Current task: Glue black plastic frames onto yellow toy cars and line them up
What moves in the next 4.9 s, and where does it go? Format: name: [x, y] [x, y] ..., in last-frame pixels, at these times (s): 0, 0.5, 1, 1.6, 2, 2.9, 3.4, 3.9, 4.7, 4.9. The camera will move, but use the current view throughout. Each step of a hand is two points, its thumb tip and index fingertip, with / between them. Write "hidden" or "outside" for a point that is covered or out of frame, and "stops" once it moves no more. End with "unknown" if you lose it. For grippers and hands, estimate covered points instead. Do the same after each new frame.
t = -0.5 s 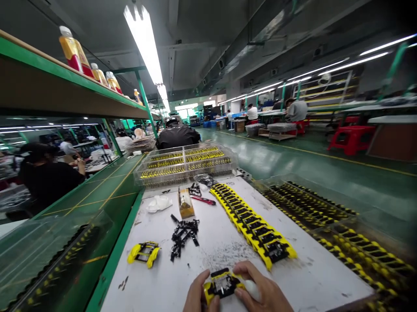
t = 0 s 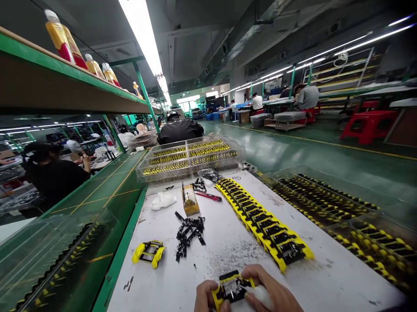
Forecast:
small white glue bottle: [277, 298] [289, 305] [343, 275] [337, 268] [330, 261] hidden hidden [245, 280] [237, 264] [231, 263]
yellow and black toy car body: [243, 290] [253, 294] [307, 271] [303, 261] [298, 256] [294, 258] stops
yellow and black toy car body: [149, 251] [149, 251] [149, 251] [149, 251] [149, 251] [149, 251] [150, 250] [166, 255] [204, 274] [205, 276]

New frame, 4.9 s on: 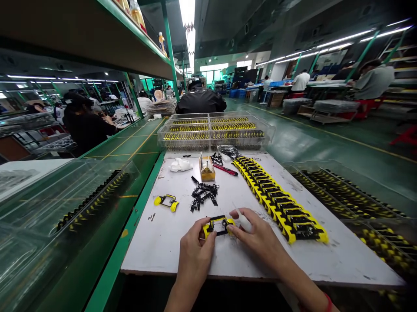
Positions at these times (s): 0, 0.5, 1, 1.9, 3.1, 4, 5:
small white glue bottle: [244, 222] [242, 216] [217, 198] [229, 223] [246, 250] [247, 249] [241, 240]
yellow and black toy car body: [218, 226] [221, 227] [197, 216] [207, 218] [221, 226] [222, 228] [220, 226]
small black plastic frame: hidden hidden [209, 197] [215, 220] [227, 229] [224, 235] [221, 232]
left hand: [212, 231]/[211, 221] [215, 231]/[213, 222] [194, 220]/[186, 215] [215, 231]/[215, 219] [221, 236]/[229, 232] [214, 230]/[214, 219] [216, 230]/[213, 219]
right hand: [232, 225]/[232, 217] [228, 222]/[229, 219] [212, 202]/[214, 199] [217, 223]/[212, 218] [242, 237]/[232, 232] [240, 237]/[231, 235] [240, 235]/[230, 234]

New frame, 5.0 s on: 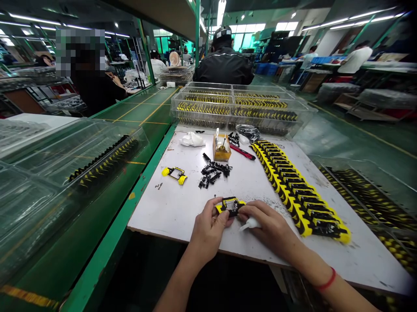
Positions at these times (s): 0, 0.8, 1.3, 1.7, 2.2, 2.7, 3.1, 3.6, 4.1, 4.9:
small white glue bottle: [251, 224] [253, 216] [253, 215] [265, 217] [258, 222] [257, 224] [270, 212] [265, 212] stops
yellow and black toy car body: [230, 206] [231, 209] [230, 207] [233, 210] [235, 211] [235, 210] [237, 210] [236, 210] [237, 210] [239, 213]
small black plastic frame: [231, 212] [232, 215] [232, 213] [236, 215] [237, 216] [236, 216] [238, 215] stops
left hand: [228, 210]/[224, 199] [231, 209]/[229, 203] [230, 208]/[227, 200] [231, 210]/[229, 201] [234, 211]/[231, 201] [239, 214]/[230, 203] [237, 212]/[229, 202] [232, 211]/[227, 202] [232, 214]/[227, 202] [226, 207]/[230, 203]
right hand: [250, 218]/[241, 216] [249, 217]/[245, 215] [247, 216]/[245, 214] [251, 215]/[249, 213] [252, 221]/[248, 218] [252, 220]/[246, 220] [252, 211]/[250, 204] [248, 210]/[245, 208] [247, 214]/[247, 211] [246, 214]/[247, 213]

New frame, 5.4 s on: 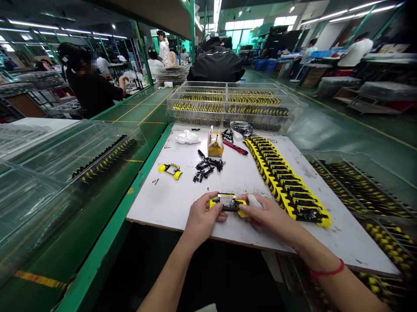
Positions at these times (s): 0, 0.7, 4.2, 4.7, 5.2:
small white glue bottle: [254, 202] [250, 198] hidden [252, 167] [244, 182]
yellow and black toy car body: [228, 204] [228, 201] [214, 189] stops
left hand: [222, 203]/[219, 193] [231, 210]/[236, 201] [219, 205]/[206, 186] [217, 200]/[205, 184] [217, 201]/[205, 186]
right hand: [238, 205]/[236, 204] [232, 197]/[231, 196] unknown

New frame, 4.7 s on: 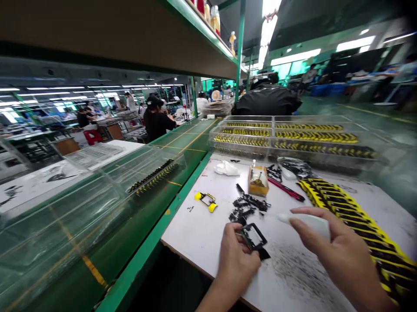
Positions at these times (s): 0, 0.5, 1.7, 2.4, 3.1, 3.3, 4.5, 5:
small white glue bottle: [311, 225] [300, 244] [307, 242] [302, 247] [309, 245] [304, 246] [269, 171] [311, 193]
thin metal tool: hidden hidden hidden hidden hidden [246, 174] [254, 165] [272, 193]
right hand: [294, 217]/[296, 213] [278, 234]/[277, 232] [283, 230]/[284, 228] [280, 238]/[279, 238] [283, 235]/[285, 236] [280, 237]/[281, 237] [261, 173]/[262, 172] [285, 185]/[288, 186]

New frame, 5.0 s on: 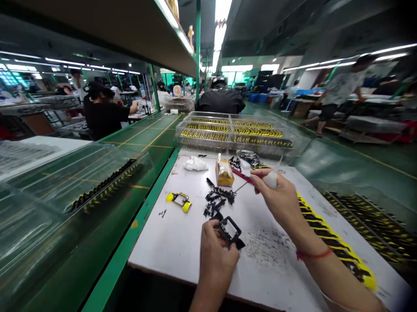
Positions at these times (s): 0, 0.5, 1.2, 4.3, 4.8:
small white glue bottle: [270, 179] [256, 201] [261, 208] [351, 303] outside
yellow and black toy car body: [229, 231] [229, 231] [229, 231] hidden [302, 276]
thin metal tool: [244, 185] [231, 210] [238, 221] hidden hidden
right hand: [251, 175]/[252, 175] [238, 199]/[239, 198] [243, 209]/[244, 207] [328, 309]/[310, 287] outside/[317, 288]

